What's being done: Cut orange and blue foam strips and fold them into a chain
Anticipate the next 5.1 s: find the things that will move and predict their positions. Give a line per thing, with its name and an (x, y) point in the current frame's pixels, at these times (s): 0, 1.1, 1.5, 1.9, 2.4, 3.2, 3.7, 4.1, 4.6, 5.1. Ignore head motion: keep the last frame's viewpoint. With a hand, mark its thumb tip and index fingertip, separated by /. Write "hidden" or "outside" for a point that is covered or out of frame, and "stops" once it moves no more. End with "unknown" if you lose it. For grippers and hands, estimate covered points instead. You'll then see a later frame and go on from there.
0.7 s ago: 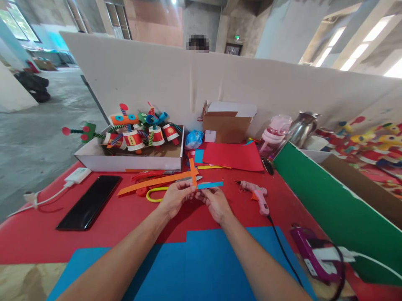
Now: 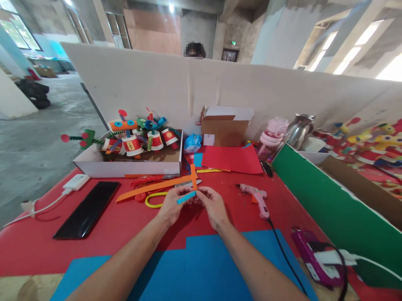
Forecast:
orange and blue foam strip chain: (194, 191) (197, 190) (202, 188) (198, 190) (199, 190) (196, 192) stops
left hand: (199, 194)/(195, 193) (192, 186)/(188, 191) (181, 178)/(183, 183) (198, 190)/(196, 191) (196, 187)/(196, 192) (199, 193)/(195, 194) stops

